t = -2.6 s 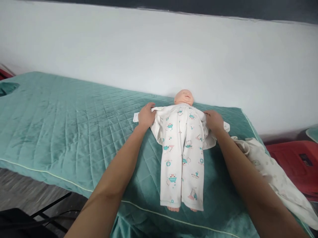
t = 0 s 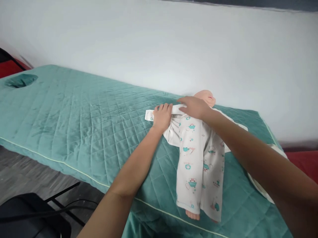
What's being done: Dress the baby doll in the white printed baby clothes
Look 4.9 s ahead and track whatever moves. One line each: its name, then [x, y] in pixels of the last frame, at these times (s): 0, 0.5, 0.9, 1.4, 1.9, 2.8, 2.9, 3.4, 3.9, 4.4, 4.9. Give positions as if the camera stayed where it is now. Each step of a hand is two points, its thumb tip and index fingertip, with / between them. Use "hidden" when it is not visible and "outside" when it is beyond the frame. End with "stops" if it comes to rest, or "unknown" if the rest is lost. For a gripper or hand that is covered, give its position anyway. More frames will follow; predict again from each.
baby doll with white cloth body: [201, 126] [197, 123] [197, 123] [193, 121] [187, 118] [180, 113] [180, 113] [186, 119] [192, 118] stops
white baby pants with teal print: [200, 162] [200, 162] [200, 162] [200, 162] [200, 162] [200, 162] [200, 162] [200, 162] [191, 154] [192, 150] [192, 151]
white baby shirt with teal print: [173, 131] [174, 129] [226, 129] [231, 141] [228, 137] [226, 135] [227, 136] [233, 138] stops
left hand: [171, 113]/[173, 104] [167, 113]/[169, 103] [202, 112]/[207, 109] [220, 121]/[219, 118] [216, 121]/[215, 119] [209, 108]/[212, 105] [209, 110]/[213, 106] [220, 119]/[218, 115] [177, 114]/[176, 113] [180, 115]/[179, 110] [193, 109]/[190, 102]
right hand: [181, 108]/[178, 102] [219, 122]/[218, 114] [223, 119]/[221, 114] [224, 119]/[222, 118] [224, 118]/[223, 119] [232, 119]/[232, 119] [232, 119]/[233, 119] [239, 120]/[239, 115] [210, 119]/[209, 116] [211, 117]/[209, 116] [210, 118]/[208, 112]

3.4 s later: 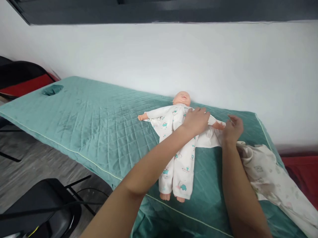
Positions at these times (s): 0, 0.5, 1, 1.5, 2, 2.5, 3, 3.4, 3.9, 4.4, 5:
white baby pants with teal print: [180, 159] [175, 149] [178, 146] [176, 147] [175, 149] [175, 151] [176, 153] [175, 153] [176, 157] [177, 160] [177, 163]
left hand: [205, 120]/[205, 116] [167, 115]/[168, 114] [170, 116]/[171, 112] [182, 111]/[181, 105] [182, 114]/[182, 111] [180, 118]/[182, 117] [182, 120]/[174, 125] [176, 116]/[169, 125] [171, 128]/[165, 137] [172, 126]/[165, 135] [166, 135]/[162, 143]
right hand: [228, 121]/[228, 116] [197, 119]/[198, 117] [198, 118]/[199, 117] [196, 119]/[196, 113] [192, 120]/[194, 111] [186, 124]/[190, 112] [184, 125]/[188, 127] [183, 127]/[188, 129] [186, 130]/[188, 130] [185, 140]/[190, 140] [190, 141]/[194, 142]

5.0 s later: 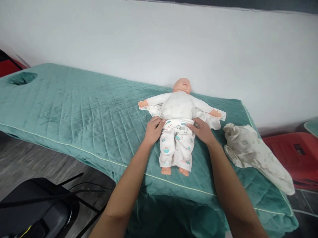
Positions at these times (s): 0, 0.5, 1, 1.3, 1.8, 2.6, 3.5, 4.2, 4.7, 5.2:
baby doll with white cloth body: [179, 107] [179, 107] [183, 101] [185, 109] stops
white baby pants with teal print: [177, 143] [175, 143] [177, 131] [178, 134] [177, 137] [176, 140] [176, 153] [170, 190] [197, 234] outside
left hand: [165, 119]/[161, 128] [168, 124]/[166, 122] [172, 113]/[171, 111] [170, 118]/[167, 122] [172, 128]/[168, 125] [171, 142]/[166, 137] [168, 168]/[163, 163] unknown
right hand: [187, 125]/[191, 126] [183, 129]/[193, 132] [184, 129]/[191, 118] [182, 128]/[190, 124] [183, 134]/[190, 137] [179, 151]/[183, 146] [181, 169]/[188, 162] unknown

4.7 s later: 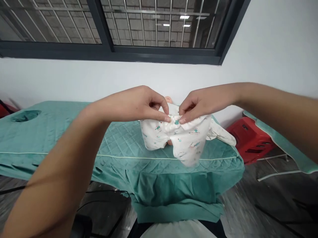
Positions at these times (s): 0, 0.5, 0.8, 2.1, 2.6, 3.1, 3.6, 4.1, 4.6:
baby doll with white cloth body: [171, 108] [171, 108] [171, 108] [163, 111] [132, 108] [124, 110] [126, 112] stops
white baby pants with teal print: [175, 134] [170, 128] [161, 113] [152, 144] [152, 144] [152, 144] [151, 143] [178, 129] [182, 122]
white baby shirt with teal print: [185, 118] [185, 118] [185, 118] [185, 118] [185, 118] [185, 118] [170, 121] [165, 125] [191, 124]
left hand: [163, 117]/[160, 116] [151, 94]/[137, 102] [155, 76]/[145, 93] [159, 110]/[161, 113] [125, 107]/[128, 111] [115, 107]/[118, 113] [152, 133]/[147, 131] [167, 120]/[169, 113] [172, 112]/[175, 109]
right hand: [179, 125]/[192, 121] [189, 98]/[201, 99] [161, 99]/[166, 94] unknown

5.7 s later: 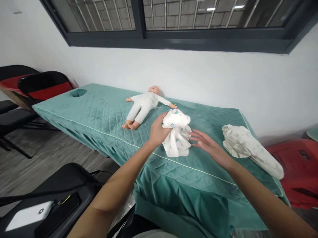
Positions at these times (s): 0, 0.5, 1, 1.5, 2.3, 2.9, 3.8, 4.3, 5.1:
white baby pants with teal print: [176, 122] [72, 141] [54, 187] [64, 182] [79, 174] stops
white baby shirt with teal print: [176, 143] [69, 165] [38, 223] [43, 219] [55, 211] [55, 211] hidden hidden hidden
cream baby shirt with faint print: [234, 144] [234, 144] [234, 144] [234, 144] [234, 144] [234, 144] [217, 135] [195, 140] [193, 140]
cream baby pants with faint print: [257, 151] [257, 151] [257, 151] [257, 151] [257, 151] [257, 151] [237, 139] [195, 122] [199, 120]
left hand: [172, 125]/[169, 114] [71, 146]/[64, 140] [56, 190]/[50, 185] unknown
right hand: [198, 141]/[192, 130] [207, 155]/[206, 146] [203, 159]/[202, 151] [205, 164]/[203, 155] [193, 234]/[194, 237] outside [228, 128]/[227, 126] [219, 120]/[217, 121] [198, 125]/[206, 115]

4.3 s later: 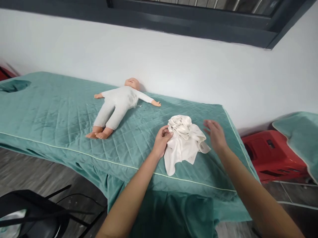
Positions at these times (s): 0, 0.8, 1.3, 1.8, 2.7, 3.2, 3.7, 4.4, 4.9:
cream baby shirt with faint print: [182, 147] [180, 147] [184, 141] [185, 140] [182, 139] [177, 140] [192, 132] [191, 133] [199, 142]
cream baby pants with faint print: [181, 126] [185, 122] [226, 114] [252, 144] [256, 152] [266, 164] stops
left hand: [174, 134]/[170, 127] [175, 137]/[170, 128] [174, 135]/[170, 129] [174, 135]/[170, 130] [173, 124]/[171, 124] [188, 121]/[186, 121] [179, 114]/[175, 107] [169, 117]/[169, 116] [167, 126]/[168, 124]
right hand: [206, 123]/[204, 123] [184, 127]/[192, 115] [223, 116]/[226, 109] [245, 143]/[244, 140] [219, 148]/[222, 135] [180, 115]/[172, 113] [201, 118]/[205, 119] [229, 115]/[216, 111] [246, 125]/[230, 118]

